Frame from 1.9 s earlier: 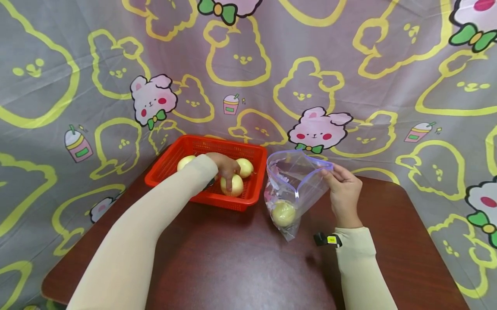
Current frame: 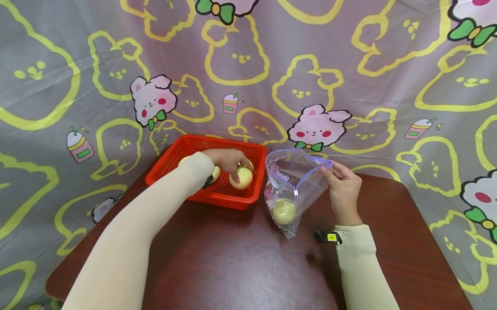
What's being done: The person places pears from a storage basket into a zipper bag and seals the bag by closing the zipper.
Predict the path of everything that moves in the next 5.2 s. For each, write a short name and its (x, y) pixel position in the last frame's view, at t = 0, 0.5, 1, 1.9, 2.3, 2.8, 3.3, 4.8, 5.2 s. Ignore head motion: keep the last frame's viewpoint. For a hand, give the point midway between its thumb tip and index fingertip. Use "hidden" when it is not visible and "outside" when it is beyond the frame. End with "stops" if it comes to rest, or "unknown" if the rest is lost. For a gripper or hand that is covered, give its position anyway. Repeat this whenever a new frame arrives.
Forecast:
pale yellow pear: (241, 177) (242, 170) (242, 164) (244, 153) (246, 150) (253, 145) (266, 147) (285, 163) (287, 168)
left hand: (245, 177) (246, 168) (247, 161) (248, 152) (251, 148) (259, 143) (272, 146) (290, 164) (293, 170)

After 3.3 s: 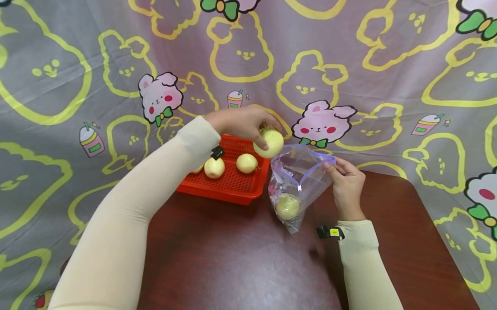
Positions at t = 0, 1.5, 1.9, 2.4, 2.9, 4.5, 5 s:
pale yellow pear: (269, 143) (288, 159) (290, 164) (295, 169) (293, 174) (288, 185) (289, 186)
left hand: (275, 142) (293, 160) (296, 165) (300, 171) (298, 175) (297, 178) unknown

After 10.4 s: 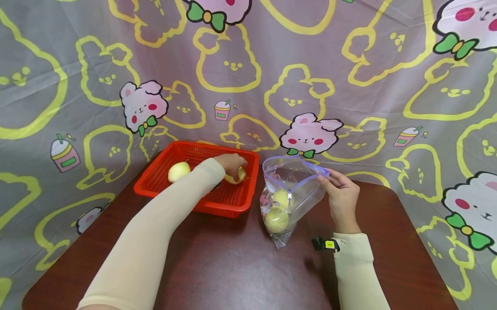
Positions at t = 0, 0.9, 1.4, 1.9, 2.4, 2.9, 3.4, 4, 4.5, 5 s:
pale yellow pear: (235, 174) (229, 175) (225, 176) (224, 176) (228, 176) (231, 177) (229, 178) (230, 175) (230, 169) (233, 166)
left hand: (242, 175) (238, 174) (233, 173) (230, 175) (234, 174) (236, 174) (235, 177) (236, 173) (236, 170) (239, 166)

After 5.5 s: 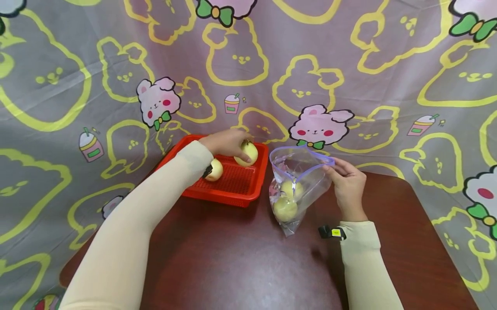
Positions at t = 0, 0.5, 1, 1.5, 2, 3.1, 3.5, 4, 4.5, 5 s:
pale yellow pear: (246, 154) (248, 150) (253, 141) (264, 142) (275, 144) (295, 158) (297, 163) (299, 169) (305, 163) (305, 164)
left hand: (253, 152) (254, 150) (260, 141) (271, 142) (281, 145) (300, 162) (301, 168) (306, 175) (307, 168) (306, 169)

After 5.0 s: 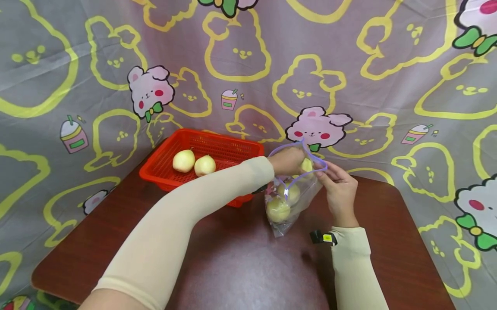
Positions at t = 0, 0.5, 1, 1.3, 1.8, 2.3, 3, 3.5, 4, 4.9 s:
pale yellow pear: (303, 166) (307, 173) (311, 175) (310, 175) (307, 173) (306, 173) (306, 175) (297, 176) stops
left hand: (304, 171) (311, 165) (318, 171) (311, 169) (299, 165) (304, 170) (301, 168) (292, 169) unknown
right hand: (320, 167) (321, 167) (329, 166) (333, 165) (330, 166) (332, 166) (331, 166) (333, 163) (331, 160) (324, 159)

